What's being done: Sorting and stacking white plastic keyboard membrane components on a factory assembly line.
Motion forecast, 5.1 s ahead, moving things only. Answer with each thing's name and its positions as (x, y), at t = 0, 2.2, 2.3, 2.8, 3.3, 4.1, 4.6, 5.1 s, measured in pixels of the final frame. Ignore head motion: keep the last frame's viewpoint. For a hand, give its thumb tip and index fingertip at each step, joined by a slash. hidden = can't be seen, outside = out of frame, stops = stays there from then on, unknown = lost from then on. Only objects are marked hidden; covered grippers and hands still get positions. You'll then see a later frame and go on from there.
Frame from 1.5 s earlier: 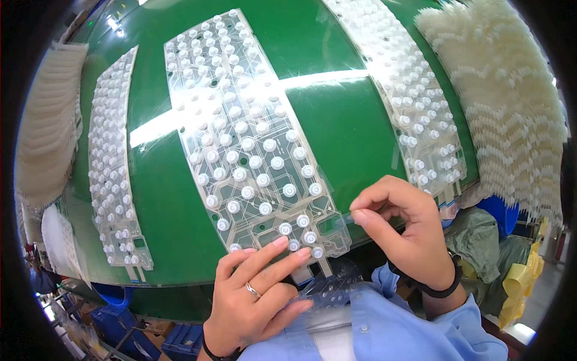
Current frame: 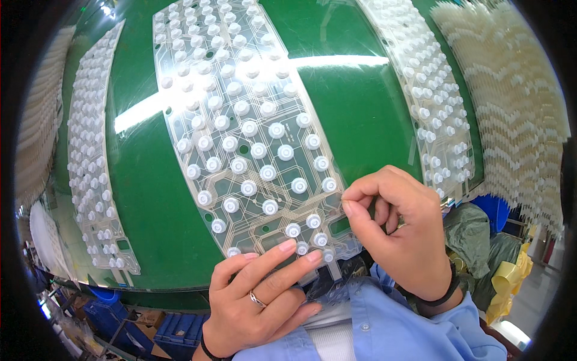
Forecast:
white-domed keyboard membrane: (90, 149) (90, 149) (90, 149) (90, 149) (90, 149) (203, 117) stops
clear film with small metal dots: hidden (300, 311) (302, 318) (300, 317) (296, 314) (296, 291) stops
right hand: (353, 205)/(353, 201) (335, 307)/(331, 294) (327, 313)/(325, 304) (321, 314)/(319, 303) (332, 304)/(332, 298) (315, 203)/(316, 199) stops

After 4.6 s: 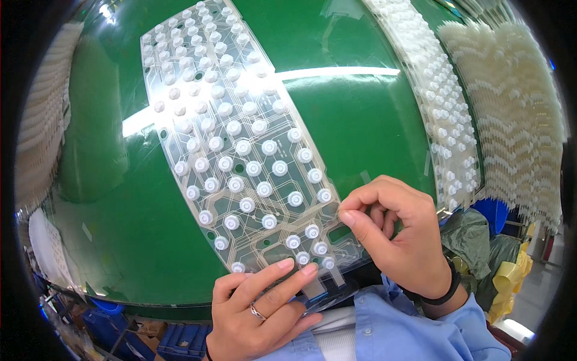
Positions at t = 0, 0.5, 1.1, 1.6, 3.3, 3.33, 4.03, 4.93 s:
white-domed keyboard membrane: (233, 131) (234, 131) (239, 143) (239, 143) (240, 152) (241, 152) (239, 150) (427, 88)
clear film with small metal dots: (329, 295) (329, 296) (332, 302) (329, 310) (337, 291) (338, 291) (337, 298) (349, 315)
left hand: (316, 317)/(288, 319) (316, 316)/(288, 318) (315, 315)/(287, 318) (311, 320)/(285, 331) (329, 311)/(305, 314) (329, 311)/(305, 313) (324, 315)/(302, 317) (329, 320)/(314, 322)
right hand: (348, 215)/(350, 211) (347, 216)/(348, 211) (359, 266)/(370, 227) (367, 313)/(368, 305) (359, 236)/(355, 231) (359, 237)/(354, 231) (365, 238)/(380, 192) (472, 184)/(473, 153)

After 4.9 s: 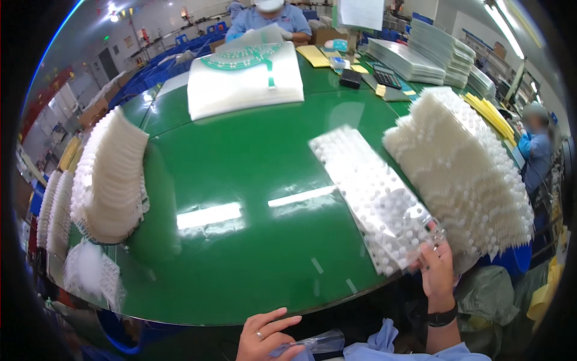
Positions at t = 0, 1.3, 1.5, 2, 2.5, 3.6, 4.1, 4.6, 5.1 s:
white-domed keyboard membrane: (377, 194) (391, 192) stops
white-domed keyboard membrane: hidden hidden hidden (238, 234) (246, 232) (256, 241) (266, 221) (285, 227) (362, 181)
white-domed keyboard membrane: hidden hidden hidden hidden hidden hidden (246, 248) (228, 231) (220, 228)
white-domed keyboard membrane: hidden hidden hidden (215, 238) (200, 247) (200, 247) (174, 236) stops
clear film with small metal dots: (314, 345) (136, 293) stops
left hand: (300, 347)/(289, 345) (96, 196)/(92, 186) (75, 178)/(75, 175) (271, 311)/(264, 295) (236, 343)/(226, 298) (207, 305)/(205, 288) (267, 325)/(264, 306) (238, 311)/(232, 291) (297, 316)/(292, 286)
right hand: (424, 250)/(427, 226) (335, 274)/(333, 257) (333, 273)/(329, 258) (328, 291)/(319, 273) (258, 309)/(244, 277) (280, 319)/(262, 293) (324, 256)/(313, 246) (302, 303)/(291, 289) (398, 264)/(385, 248)

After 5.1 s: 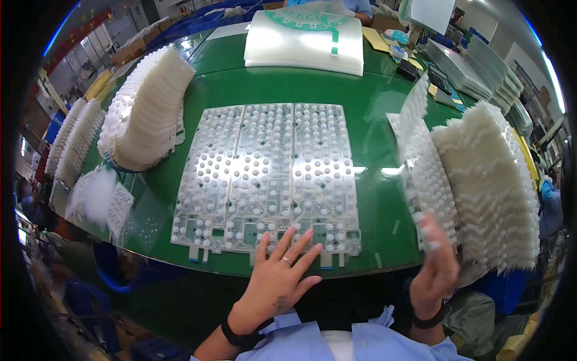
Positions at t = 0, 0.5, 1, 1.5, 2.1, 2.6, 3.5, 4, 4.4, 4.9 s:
white-domed keyboard membrane: (418, 158) (380, 178) (376, 187) (376, 187) (376, 187) (376, 187) (372, 192) (375, 193) (372, 194) (369, 196)
clear film with small metal dots: (147, 227) (147, 227) (148, 228) (332, 310) (371, 315) (383, 305) (360, 299) (365, 290) (363, 294) (361, 298)
left hand: (317, 281)/(320, 248) (278, 265)/(270, 234) (152, 240)/(143, 232) (298, 307)/(307, 298) (353, 312)/(349, 309) (362, 315)/(358, 310) (345, 304)/(335, 297) (358, 298)/(344, 292) unknown
right hand: (430, 245)/(425, 226) (371, 267)/(371, 247) (369, 264)/(371, 244) (347, 309)/(350, 288) (378, 317)/(378, 312) (389, 309)/(390, 298) (405, 254)/(406, 251) (400, 252)/(400, 250) stops

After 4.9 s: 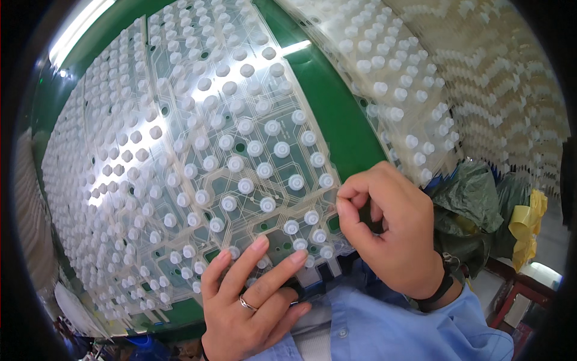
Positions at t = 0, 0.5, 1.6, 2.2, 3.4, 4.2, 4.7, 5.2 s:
white-domed keyboard membrane: (240, 122) (242, 132) (248, 126) (245, 129) (258, 132) (374, 34) (379, 39) (379, 39)
white-domed keyboard membrane: (133, 158) (133, 158) (133, 158) (133, 158) (133, 158) (137, 165) (155, 172) (149, 167)
clear film with small metal dots: (314, 294) (326, 311) (337, 274) (340, 273) (337, 285) (277, 297) (306, 320) (295, 297)
left hand: (305, 303)/(281, 301) (313, 319)/(287, 321) (324, 294)/(302, 297) (326, 296)/(302, 297) (315, 302)/(295, 307) (247, 305)/(230, 304) (318, 318)/(292, 313) (275, 304)/(245, 301)
right hand: (348, 202)/(351, 188) (337, 318)/(333, 293) (361, 219)/(361, 215) (358, 217)/(356, 211) (344, 258)/(345, 258) (452, 137)/(461, 108) (316, 315)/(311, 313) (338, 262)/(336, 255)

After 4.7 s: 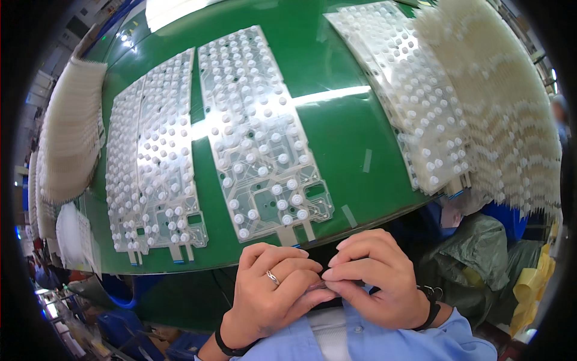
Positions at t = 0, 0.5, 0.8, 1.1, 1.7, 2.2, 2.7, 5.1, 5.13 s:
white-domed keyboard membrane: (254, 131) (251, 126) (262, 129) (261, 128) (260, 129) (260, 129) (261, 129) (272, 149) (272, 150)
clear film with small metal dots: (323, 287) (319, 265) (327, 272) (329, 267) (326, 267) (326, 268) (327, 269) (341, 266) (340, 266)
left hand: (331, 293)/(311, 282) (300, 268)/(274, 261) (309, 279)/(285, 276) (309, 280)/(282, 280) (311, 281)/(282, 283) (312, 283)/(284, 282) (312, 284)/(283, 282) (326, 284)/(306, 278) (326, 284)/(306, 279)
right hand: (333, 282)/(333, 271) (362, 234)/(362, 226) (352, 200)/(350, 194) (343, 196)/(342, 190) (344, 196)/(343, 191) (343, 196)/(342, 191) (343, 196)/(342, 190) (354, 219)/(350, 215) (354, 218)/(350, 215)

